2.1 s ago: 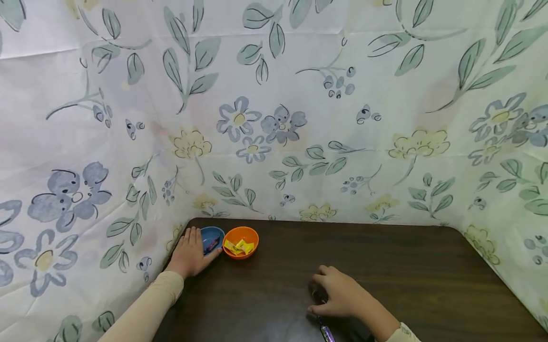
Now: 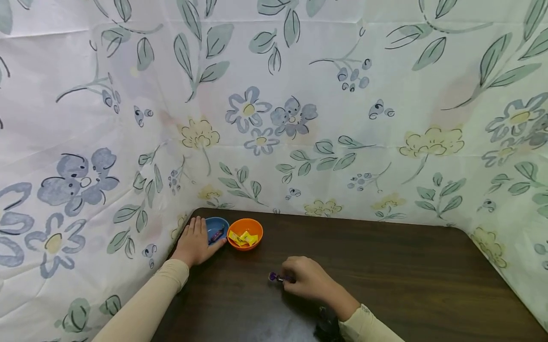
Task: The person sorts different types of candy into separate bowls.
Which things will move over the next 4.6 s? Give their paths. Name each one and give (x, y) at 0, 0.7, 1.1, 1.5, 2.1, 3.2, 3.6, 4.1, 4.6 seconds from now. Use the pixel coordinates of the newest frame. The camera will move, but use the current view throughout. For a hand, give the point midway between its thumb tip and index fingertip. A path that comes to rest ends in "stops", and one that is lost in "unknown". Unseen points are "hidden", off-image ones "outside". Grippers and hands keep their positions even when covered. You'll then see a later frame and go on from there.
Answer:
purple wrapped candy: (279, 278) (251, 262) (244, 254) (243, 242) (233, 226) hidden hidden hidden hidden
right hand: (282, 284) (255, 268) (248, 262) (242, 250) (233, 233) (240, 231) (268, 252) (306, 288) (320, 314)

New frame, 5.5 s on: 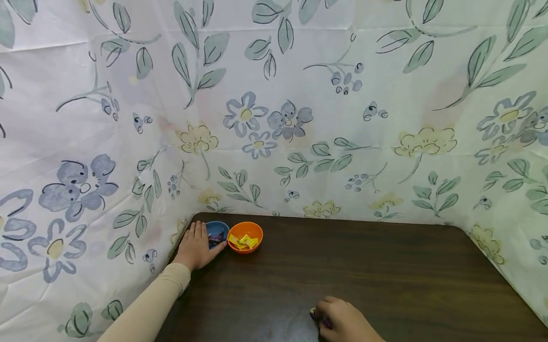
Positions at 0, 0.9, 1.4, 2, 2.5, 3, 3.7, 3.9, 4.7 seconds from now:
purple wrapped candy: (324, 320) (302, 306) (298, 298) (280, 280) (266, 267) (250, 254) (238, 238) (238, 228) (220, 229)
right hand: (318, 328) (303, 315) (298, 307) (279, 289) (266, 276) (249, 267) (236, 248) (235, 238) (219, 224)

